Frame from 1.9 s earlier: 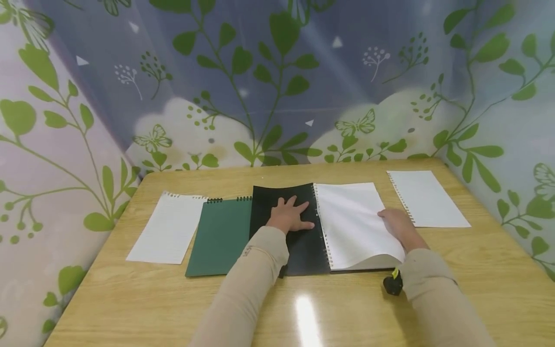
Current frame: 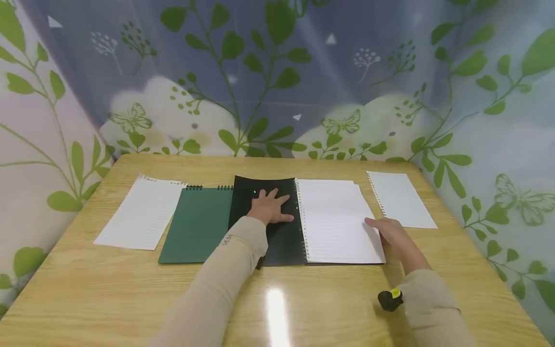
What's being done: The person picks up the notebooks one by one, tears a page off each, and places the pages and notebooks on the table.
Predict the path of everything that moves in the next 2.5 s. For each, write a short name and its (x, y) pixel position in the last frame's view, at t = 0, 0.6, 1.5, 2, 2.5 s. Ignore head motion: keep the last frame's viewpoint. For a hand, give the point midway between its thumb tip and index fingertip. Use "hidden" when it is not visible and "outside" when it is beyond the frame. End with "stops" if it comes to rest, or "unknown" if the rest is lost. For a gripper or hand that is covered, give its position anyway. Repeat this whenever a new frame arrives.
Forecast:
left hand: (290, 204) (289, 204) (295, 240) (294, 240) unknown
right hand: (365, 220) (365, 230) (369, 234) stops

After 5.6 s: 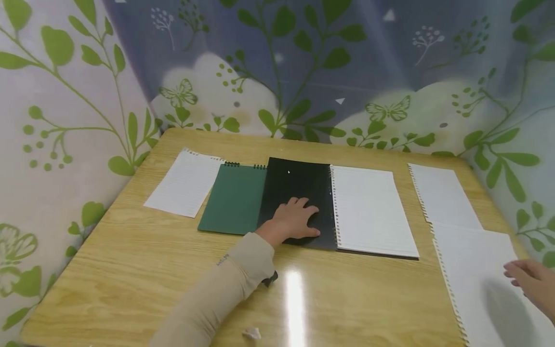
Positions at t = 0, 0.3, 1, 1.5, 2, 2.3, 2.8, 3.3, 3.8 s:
black spiral notebook: (333, 207) (334, 206) (335, 206) (334, 205) (334, 205) (338, 204) (359, 201) (366, 196) (376, 203)
left hand: (317, 219) (294, 209) (266, 212) (266, 206) (271, 195) (287, 176) (321, 177) (352, 202) (356, 220)

